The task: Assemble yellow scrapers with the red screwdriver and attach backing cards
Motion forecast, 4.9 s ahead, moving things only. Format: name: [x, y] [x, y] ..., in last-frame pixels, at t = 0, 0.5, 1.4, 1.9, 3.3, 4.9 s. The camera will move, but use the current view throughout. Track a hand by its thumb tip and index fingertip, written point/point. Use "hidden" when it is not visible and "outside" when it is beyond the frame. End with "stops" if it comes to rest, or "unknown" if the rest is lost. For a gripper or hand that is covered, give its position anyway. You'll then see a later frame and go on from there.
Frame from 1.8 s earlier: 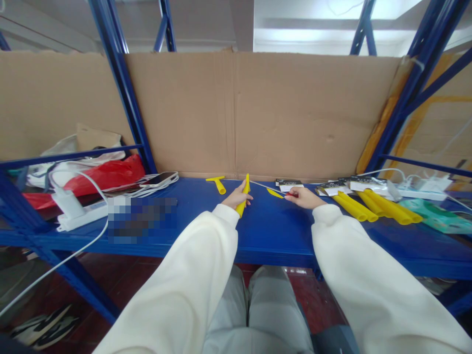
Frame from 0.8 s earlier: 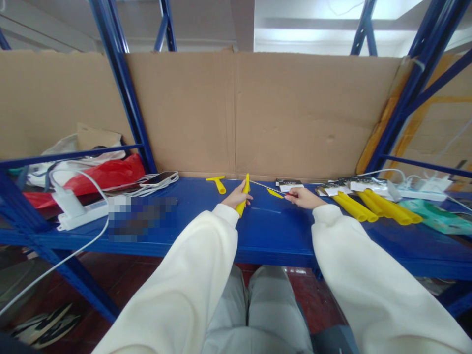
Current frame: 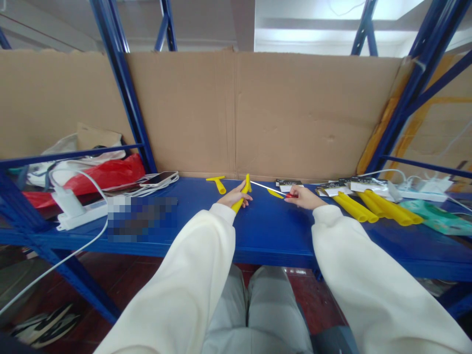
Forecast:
right hand: [282, 199]/[291, 196] [282, 198]/[291, 196] [282, 198]/[291, 196] [283, 199]/[290, 196] [284, 198]/[290, 200] [291, 203]/[292, 201]

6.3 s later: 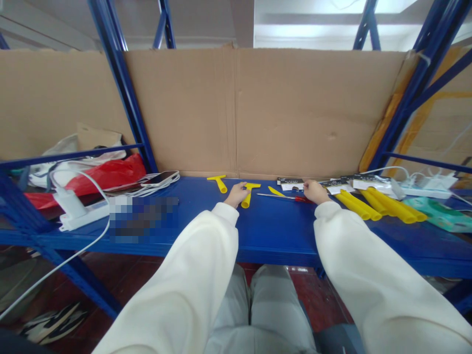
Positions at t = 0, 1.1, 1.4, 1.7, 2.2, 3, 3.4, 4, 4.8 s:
yellow scraper: [247, 194] [247, 194] [246, 192] [246, 191] [243, 182] [242, 176] [252, 185] [252, 185] [254, 191]
black and white backing card: [291, 183] [289, 169] [277, 172] [272, 173] [267, 171] [256, 184] stops
left hand: [249, 192]/[247, 181] [251, 194]/[245, 194] [248, 193]/[244, 194] [249, 195]/[245, 195] [246, 183]/[245, 181] [248, 172]/[241, 168] [256, 179]/[253, 171] [252, 176]/[247, 170] [249, 171]/[250, 171]
right hand: [303, 187]/[301, 185] [292, 172]/[299, 171] [278, 173]/[286, 170] [275, 177]/[283, 175] [276, 179]/[278, 177] [267, 189]/[270, 186] stops

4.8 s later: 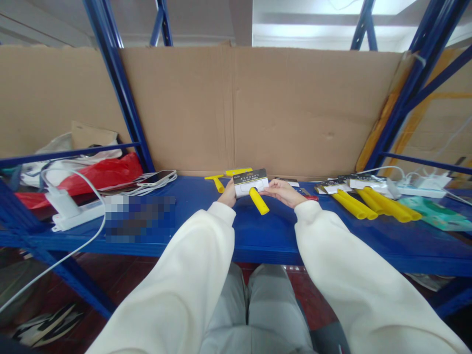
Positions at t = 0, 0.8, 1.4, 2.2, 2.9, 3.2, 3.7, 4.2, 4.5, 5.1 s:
yellow scraper: [252, 191] [266, 197] [264, 195] [265, 194] [271, 196] [272, 197] [272, 199] [274, 200] [274, 199] [361, 188]
black and white backing card: [251, 183] [256, 176] [259, 175] [261, 171] [263, 174] [261, 177] [260, 180] [259, 182] [261, 180] [348, 175]
left hand: [247, 170]/[248, 170] [250, 176]/[245, 177] [253, 184]/[247, 173] [252, 182]/[245, 164] [257, 186]/[257, 170] [261, 189]/[262, 173] [261, 190]/[261, 175] [262, 190]/[261, 176] [262, 189]/[261, 174] [261, 190]/[264, 179]
right hand: [261, 189]/[269, 188] [264, 182]/[274, 183] [265, 181]/[275, 182] [269, 179]/[275, 180] [272, 178]/[279, 177] [272, 178]/[278, 177] [259, 190]/[265, 182] [260, 194]/[256, 191] [263, 193]/[258, 188] [351, 185]/[346, 183]

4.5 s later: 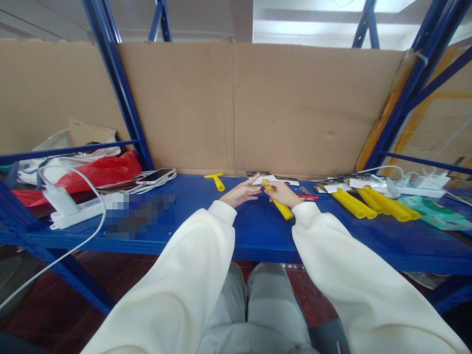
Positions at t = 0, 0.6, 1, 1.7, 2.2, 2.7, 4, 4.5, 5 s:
yellow scraper: [274, 198] [361, 187] [363, 192] [365, 199] stops
black and white backing card: [261, 179] [348, 174] [351, 179] stops
yellow scraper: [218, 181] [218, 181] [218, 181] [217, 182] [226, 180] [245, 185] [248, 188] stops
left hand: [262, 188]/[261, 172] [261, 189]/[264, 178] [262, 190]/[265, 180] [233, 193]/[228, 184] [233, 192]/[232, 188] [247, 190]/[247, 192] [245, 192]/[251, 189] [247, 192]/[251, 191] [247, 191]/[246, 186]
right hand: [263, 192]/[258, 187] [351, 184]/[346, 183] [354, 189]/[345, 188] [299, 176]/[294, 174] [293, 186]/[289, 185] [296, 186]/[291, 185] [307, 191]/[311, 190] [302, 188]/[308, 191] [304, 193]/[310, 191]

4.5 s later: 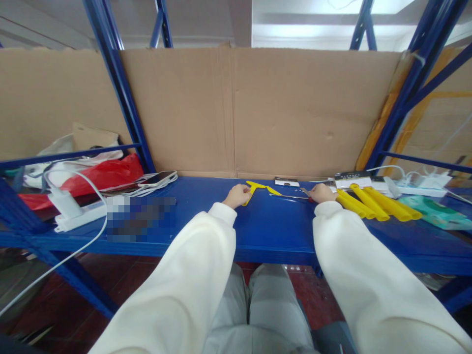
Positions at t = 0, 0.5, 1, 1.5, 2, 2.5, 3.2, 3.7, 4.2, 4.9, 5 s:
thin metal blade: [305, 191] [306, 191] [305, 191] [304, 186] [285, 183] [269, 188] [267, 185] [268, 184] [267, 184] [261, 185] [259, 185]
left hand: [248, 194]/[251, 192] [247, 192]/[247, 187] [247, 192]/[248, 187] [247, 192]/[249, 188] [246, 193]/[250, 187] [245, 195]/[250, 193] [251, 198]/[250, 195] [251, 197]/[251, 193] [252, 197]/[251, 193] [253, 194]/[256, 183] [254, 195]/[260, 184]
right hand: [303, 189]/[308, 192] [305, 194]/[311, 191] [307, 197]/[311, 192] [306, 189]/[308, 191] [283, 185]/[287, 189] [274, 190]/[274, 193] [273, 190]/[271, 192] [271, 188]/[272, 192] [270, 189]/[272, 190] [265, 190]/[266, 192] [264, 190]/[265, 193]

